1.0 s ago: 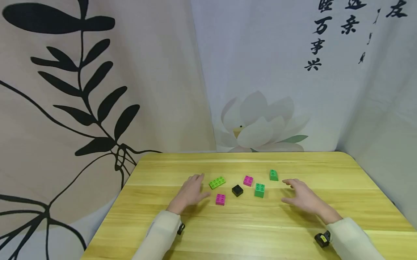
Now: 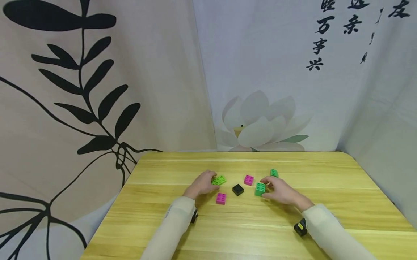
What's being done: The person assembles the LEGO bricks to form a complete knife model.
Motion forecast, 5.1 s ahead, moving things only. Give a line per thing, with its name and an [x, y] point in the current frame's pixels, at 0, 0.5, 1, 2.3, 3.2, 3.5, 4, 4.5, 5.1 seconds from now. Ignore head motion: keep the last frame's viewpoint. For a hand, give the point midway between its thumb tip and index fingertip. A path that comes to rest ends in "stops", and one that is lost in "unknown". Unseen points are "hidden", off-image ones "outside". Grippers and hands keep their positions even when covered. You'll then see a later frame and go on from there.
lime green flat LEGO plate: [218, 181] [220, 181] [219, 182] [244, 187] [254, 191] stops
green square LEGO brick: [260, 189] [260, 189] [259, 191] [257, 194] [257, 197] stops
left hand: [215, 181] [215, 182] [214, 183] [241, 187] [251, 190] [251, 190] [251, 191] [254, 191] [255, 191]
right hand: [257, 188] [256, 189] [255, 191] [253, 194] stops

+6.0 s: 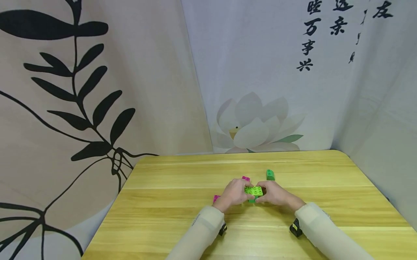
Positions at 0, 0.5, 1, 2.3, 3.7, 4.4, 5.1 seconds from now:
magenta square LEGO brick: [216, 199] [216, 199] [216, 199] [216, 199] [222, 194] [240, 187] [250, 188]
left hand: [250, 192] [251, 192] [251, 193] [227, 192] [220, 197] [239, 188] [249, 188]

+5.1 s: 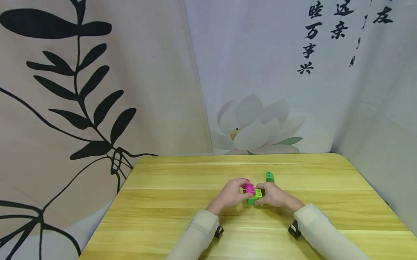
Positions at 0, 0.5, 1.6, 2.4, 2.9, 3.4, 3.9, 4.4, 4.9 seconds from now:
left hand: [249, 189] [250, 192] [250, 192] [250, 192] [246, 191] [230, 187] [231, 192] [231, 193] [230, 190]

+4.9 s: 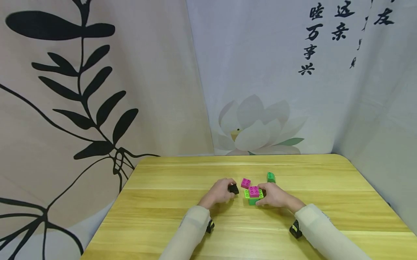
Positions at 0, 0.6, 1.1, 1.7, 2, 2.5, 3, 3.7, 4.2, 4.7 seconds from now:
black square LEGO brick: [233, 188] [242, 185] [250, 187] [253, 187] stops
left hand: [232, 190] [241, 185] [249, 186] [252, 187] stops

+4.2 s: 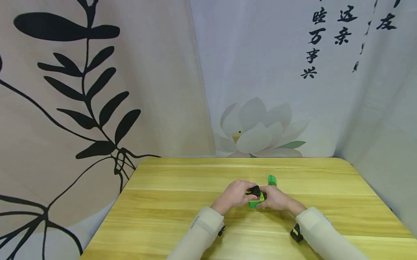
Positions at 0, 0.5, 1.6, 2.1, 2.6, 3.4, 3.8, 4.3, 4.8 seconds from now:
magenta square LEGO brick: [248, 186] [248, 186] [248, 186] [248, 186] [247, 186] [246, 186] [240, 183] [237, 181] [240, 179]
left hand: [255, 193] [255, 190] [252, 188] [239, 180] [241, 182] [244, 184] [238, 182] [235, 182] [238, 180]

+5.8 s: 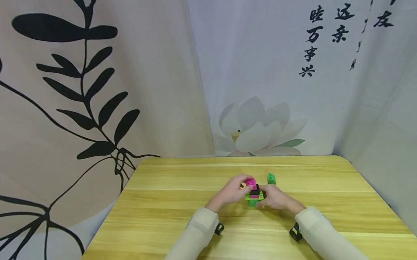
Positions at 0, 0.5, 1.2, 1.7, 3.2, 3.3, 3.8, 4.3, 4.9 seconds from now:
right hand: [249, 198] [250, 198] [250, 199] [250, 199] [252, 199] [253, 199] [263, 187] [266, 177] [266, 176]

